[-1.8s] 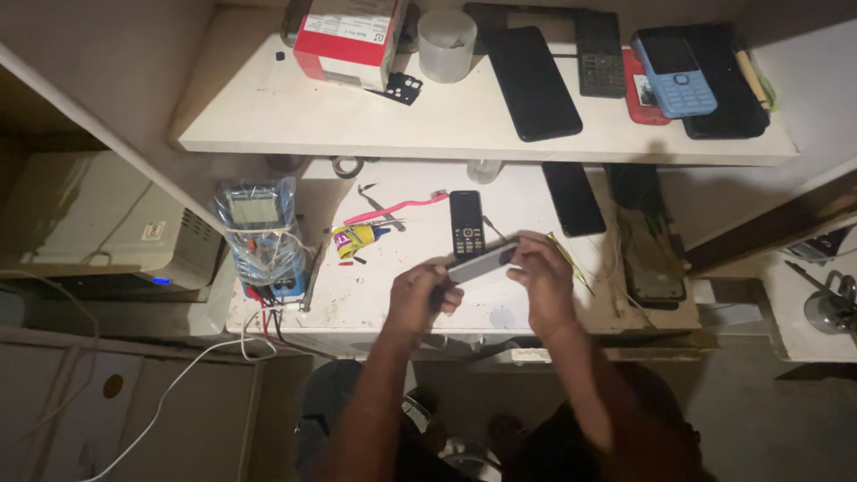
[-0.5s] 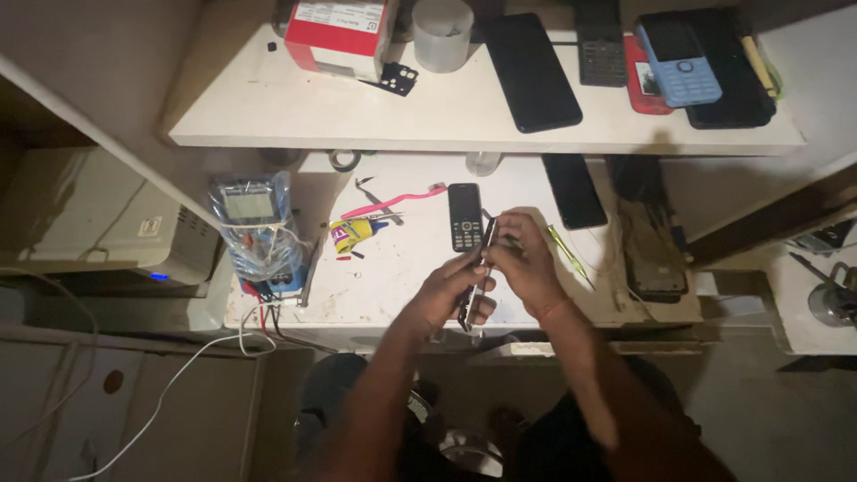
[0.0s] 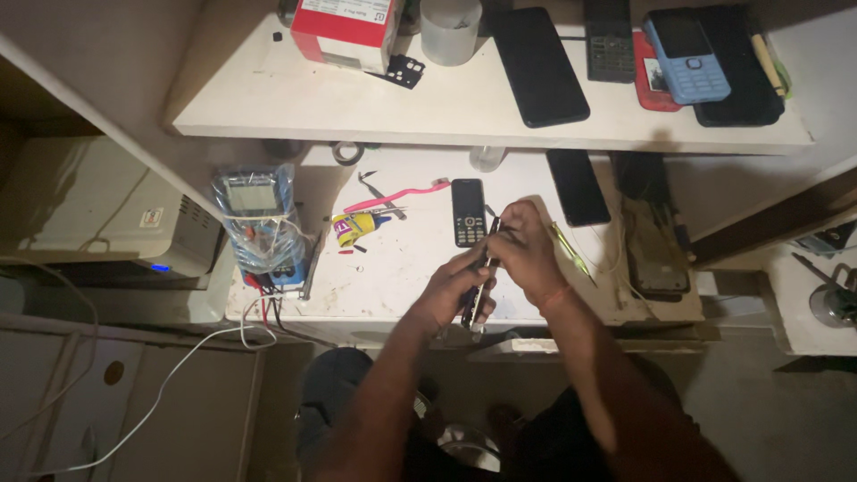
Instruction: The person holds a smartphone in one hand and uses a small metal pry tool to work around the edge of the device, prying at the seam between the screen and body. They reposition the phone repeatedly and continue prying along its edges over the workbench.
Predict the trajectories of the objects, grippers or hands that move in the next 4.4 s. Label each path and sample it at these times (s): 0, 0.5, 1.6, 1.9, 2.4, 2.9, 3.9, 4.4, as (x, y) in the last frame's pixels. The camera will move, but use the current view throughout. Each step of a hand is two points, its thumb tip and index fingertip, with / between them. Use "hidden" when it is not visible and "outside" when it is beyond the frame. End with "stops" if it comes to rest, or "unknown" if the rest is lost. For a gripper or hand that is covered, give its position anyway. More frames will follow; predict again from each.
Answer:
silver smartphone with black screen: (482, 273) (476, 273) (464, 261) (467, 263) (470, 261) (470, 257) (474, 272) (477, 271)
left hand: (485, 270)/(496, 251) (474, 262)/(492, 256) (455, 252)/(481, 264) (461, 252)/(480, 254) (467, 251)/(482, 254) (469, 257)/(476, 233) (476, 263)/(490, 253) (481, 266)/(494, 253)
right hand: (493, 241)/(502, 219) (490, 237)/(499, 215) (452, 312)/(464, 235) (464, 310)/(463, 238) (471, 312)/(467, 240) (476, 288)/(478, 238) (480, 240)/(488, 210) (489, 232)/(493, 214)

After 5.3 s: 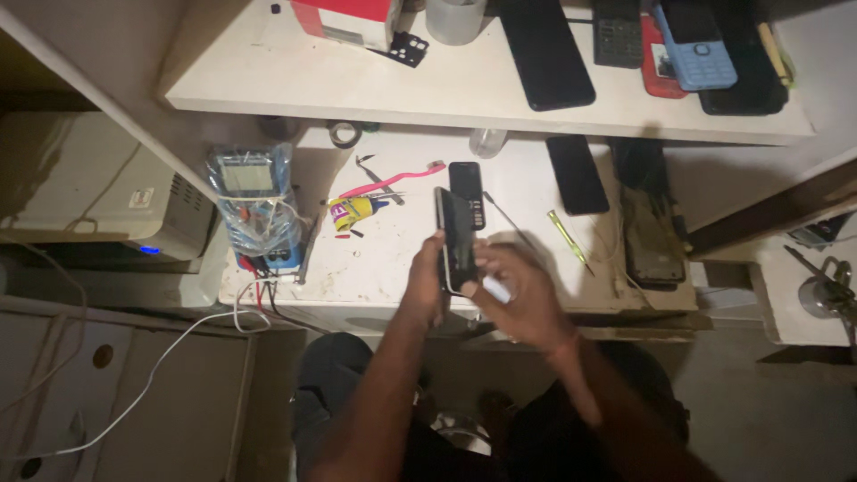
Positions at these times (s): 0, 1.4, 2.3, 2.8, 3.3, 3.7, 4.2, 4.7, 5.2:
silver smartphone with black screen: (455, 241) (440, 234) (439, 245) stops
thin metal pry tool: (512, 225) (512, 225) (544, 218) (528, 287) (527, 287) (526, 288) (510, 260) (505, 277) (498, 331)
left hand: (436, 235)/(471, 237) (432, 221)/(460, 230) (394, 220)/(461, 234) (396, 229)/(448, 224) (397, 229)/(453, 225) (400, 229)/(450, 224) (403, 224)/(452, 225) (401, 229)/(450, 228) (394, 228)/(451, 226)
right hand: (469, 288)/(474, 253) (455, 283)/(461, 254) (528, 254)/(527, 251) (477, 291)/(479, 284) (475, 292)/(476, 288) (475, 292)/(476, 287) (471, 289)/(469, 285) (473, 291)/(470, 286) (471, 310)/(474, 308)

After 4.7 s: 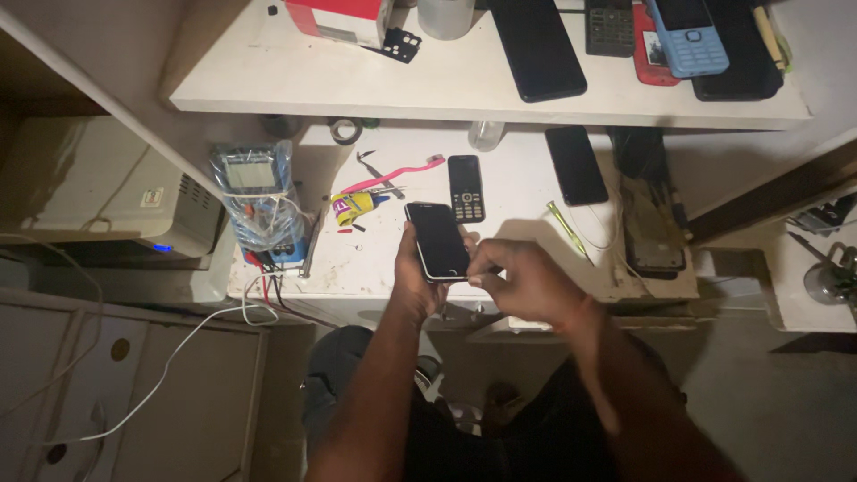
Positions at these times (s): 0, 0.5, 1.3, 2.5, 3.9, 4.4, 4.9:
silver smartphone with black screen: (438, 241) (436, 240) (441, 240) (455, 245) (467, 256) stops
thin metal pry tool: (506, 268) (499, 321) (539, 283) (521, 193) (504, 142) (514, 160) (526, 148)
left hand: (404, 224)/(453, 221) (397, 223)/(453, 219) (408, 221)/(461, 227) (457, 234)/(472, 239) (482, 256)/(492, 234) stops
right hand: (475, 283)/(472, 278) (473, 301)/(476, 299) (486, 277)/(489, 274) (472, 195)/(472, 191) (483, 189)/(483, 187) (483, 190)/(484, 186) (492, 184)/(492, 187)

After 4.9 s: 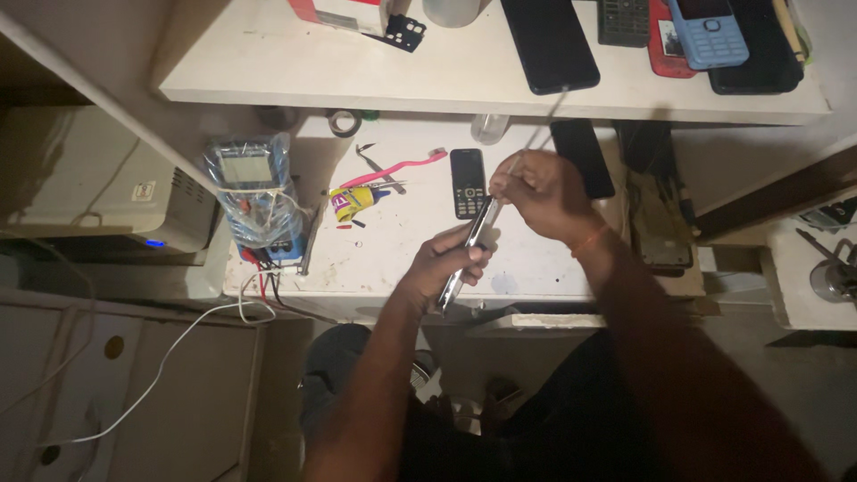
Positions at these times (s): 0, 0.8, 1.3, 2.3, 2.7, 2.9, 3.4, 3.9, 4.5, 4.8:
thin metal pry tool: (530, 142) (536, 156) (548, 153) (519, 136) (481, 152) (513, 171) (515, 215) hidden hidden hidden
right hand: (495, 179)/(495, 181) (493, 182)/(493, 184) (494, 168)/(491, 170) (486, 181)/(486, 186) (490, 193)/(491, 196) (504, 204)/(509, 205) (505, 223)/(520, 217) (467, 216)/(458, 185) (470, 215)/(468, 191) (464, 219)/(464, 193)

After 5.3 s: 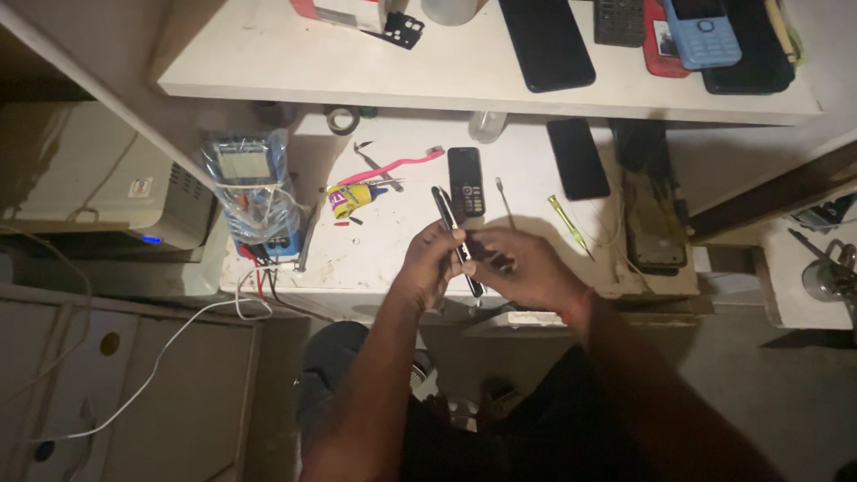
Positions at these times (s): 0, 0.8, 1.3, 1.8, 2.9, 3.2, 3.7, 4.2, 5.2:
left hand: (461, 233)/(463, 232) (465, 240)/(470, 228) (464, 241)/(468, 229) (461, 237)/(467, 229) (463, 238)/(465, 228) (460, 237)/(468, 227) (450, 226)/(465, 223) (451, 227)/(464, 227) (431, 244)/(446, 210)
right hand: (470, 268)/(467, 236) (483, 270)/(467, 228) (481, 272)/(466, 227) (478, 268)/(466, 234) (478, 266)/(476, 253) (502, 253)/(497, 250) (476, 296)/(472, 256) (500, 283)/(482, 245) (466, 280)/(473, 239)

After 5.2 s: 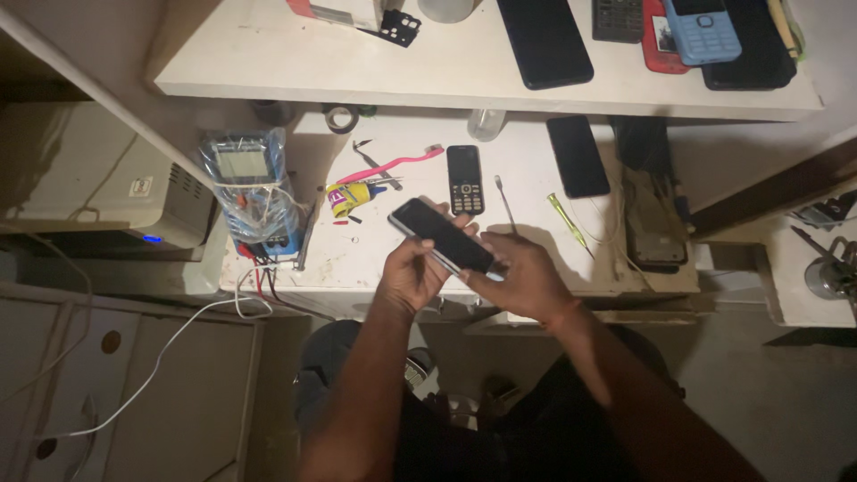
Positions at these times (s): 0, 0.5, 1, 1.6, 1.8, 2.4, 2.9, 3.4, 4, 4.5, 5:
silver smartphone with black screen: (442, 237) (442, 238) (446, 237) (460, 236) (464, 233) (462, 236) (458, 233) (458, 233) (458, 226) stops
left hand: (430, 243)/(446, 208) (408, 210)/(451, 209) (386, 217)/(446, 204) (389, 211)/(441, 208) (406, 208)/(449, 203) (408, 228)/(438, 208) (403, 224)/(435, 205) (402, 228)/(435, 206) (415, 209)/(430, 201) (417, 197)/(429, 194) (421, 190)/(422, 196)
right hand: (466, 279)/(473, 237) (462, 290)/(475, 232) (459, 288)/(478, 234) (479, 258)/(491, 240) (488, 249)/(497, 231) (488, 249)/(495, 228) (487, 241)/(492, 220) (489, 240)/(493, 220) (493, 243)/(497, 218) stops

